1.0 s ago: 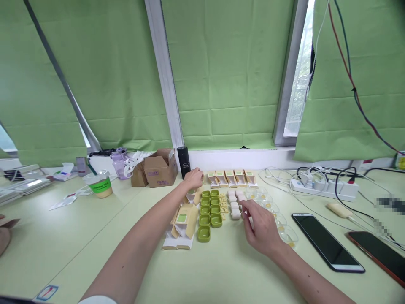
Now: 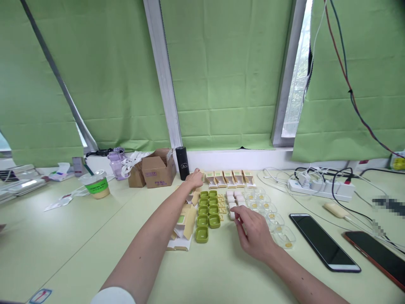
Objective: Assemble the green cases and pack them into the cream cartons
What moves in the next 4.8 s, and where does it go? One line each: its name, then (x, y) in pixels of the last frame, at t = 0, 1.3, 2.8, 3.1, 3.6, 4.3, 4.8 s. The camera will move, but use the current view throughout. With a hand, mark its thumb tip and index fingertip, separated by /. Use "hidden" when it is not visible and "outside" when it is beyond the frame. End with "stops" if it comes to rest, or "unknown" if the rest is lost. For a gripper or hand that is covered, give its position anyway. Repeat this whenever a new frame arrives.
green plastic case: (201, 235) (202, 236) (227, 213) stops
left hand: (204, 182)/(203, 178) (202, 241)/(195, 242) (217, 218)/(225, 208) (219, 220)/(226, 207) (220, 218)/(226, 206) (224, 215)/(223, 207) (220, 214)/(222, 206)
right hand: (239, 220)/(231, 214) (234, 233)/(229, 237) (234, 220)/(234, 202) (235, 220)/(235, 203) (236, 217)/(234, 204) (233, 222)/(231, 206) (232, 220)/(234, 204)

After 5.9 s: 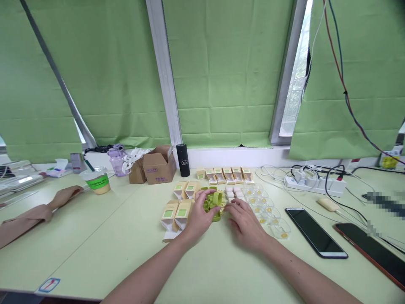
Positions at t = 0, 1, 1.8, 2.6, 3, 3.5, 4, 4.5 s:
green plastic case: (217, 199) (216, 197) (219, 199) (224, 203) (226, 204) (227, 206) stops
left hand: (217, 206)/(215, 192) (218, 204)/(213, 190) (220, 206)/(216, 192) (225, 210)/(221, 196) (226, 211)/(223, 197) (229, 214)/(225, 199) (228, 216)/(226, 201) (228, 218)/(227, 203)
right hand: (233, 220)/(222, 213) (231, 219)/(223, 217) (238, 204)/(232, 203) (239, 196)/(238, 198) (235, 203)/(234, 200) (234, 207)/(229, 205) (234, 207)/(228, 207) (233, 208)/(229, 210)

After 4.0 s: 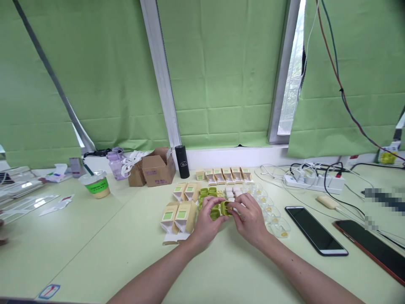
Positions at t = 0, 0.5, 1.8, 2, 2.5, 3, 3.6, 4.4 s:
left hand: (227, 217)/(225, 202) (228, 218)/(226, 203) (222, 207)/(222, 206) (223, 207)/(223, 210) (222, 206)/(222, 211) stops
right hand: (233, 207)/(227, 207) (232, 208)/(228, 210) (233, 216)/(227, 200) (233, 216)/(226, 200) (230, 216)/(226, 201) stops

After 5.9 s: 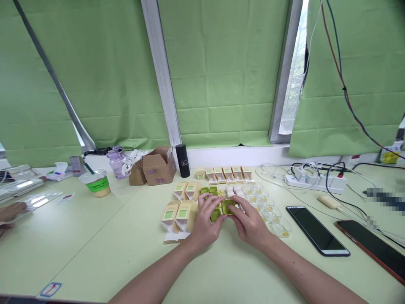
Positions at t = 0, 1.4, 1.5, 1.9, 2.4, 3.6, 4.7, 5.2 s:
green plastic case: (228, 207) (230, 202) (231, 201) (229, 209) (220, 202) (214, 195) (217, 188) (217, 195)
small pale yellow clip: (221, 208) (222, 205) (222, 205) (219, 203) (217, 201) (214, 196) (215, 189) (215, 194)
white plastic insert: hidden hidden hidden hidden (243, 211) (242, 213) (235, 192) (235, 197)
left hand: (227, 214)/(227, 200) (224, 211)/(223, 197) (223, 211)/(224, 198) (224, 214)/(231, 201) (224, 208)/(222, 194) (216, 203)/(211, 190) (222, 194)/(216, 181) (220, 201)/(217, 187)
right hand: (233, 214)/(226, 208) (235, 209)/(231, 204) (236, 206)/(233, 206) (234, 203)/(231, 211) (244, 202)/(242, 203) (246, 215)/(243, 210) (235, 194)/(237, 187) (230, 201)/(232, 194)

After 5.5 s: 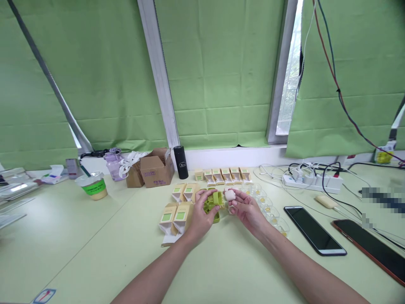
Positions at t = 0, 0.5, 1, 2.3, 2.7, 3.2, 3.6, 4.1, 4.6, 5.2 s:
white plastic insert: (230, 195) (228, 198) (228, 201) (228, 202) (223, 201) (225, 205) stops
left hand: (220, 205)/(217, 191) (220, 207)/(218, 192) (222, 210)/(221, 196) (223, 210)/(223, 192) (219, 204)/(217, 190) (224, 205)/(224, 196) (225, 205)/(224, 196) (227, 204)/(224, 196) stops
right hand: (231, 202)/(230, 191) (229, 199)/(227, 196) (227, 200)/(224, 200) (227, 201)/(227, 200) (225, 205)/(225, 200) (227, 209)/(220, 200) stops

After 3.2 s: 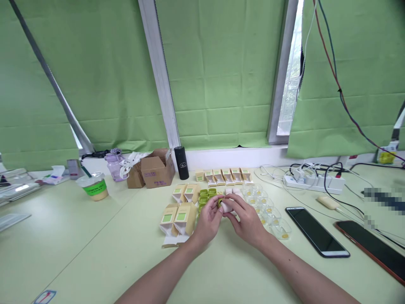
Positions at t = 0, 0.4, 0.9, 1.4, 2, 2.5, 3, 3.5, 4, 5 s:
green plastic case: (220, 203) (220, 203) (220, 203) (220, 205) (220, 205) (220, 204) (221, 200) (226, 199) (223, 204) (216, 194)
white plastic insert: (226, 206) (226, 206) (226, 205) (224, 207) (224, 207) (223, 205) (225, 202) (231, 197) (230, 203) hidden
left hand: (225, 206)/(225, 197) (226, 206)/(225, 197) (228, 205)/(225, 197) (230, 209)/(226, 197) (229, 207)/(227, 197) (229, 207)/(226, 195) (227, 207)/(221, 191) (216, 206)/(223, 193) (221, 208)/(224, 196) (217, 196)/(214, 193)
right hand: (228, 210)/(221, 201) (228, 211)/(221, 202) (229, 211)/(223, 203) (229, 214)/(221, 202) (230, 211)/(222, 202) (229, 211)/(222, 200) (230, 208)/(227, 196) (231, 198)/(229, 196) (230, 197)/(227, 208) (289, 232)/(285, 237)

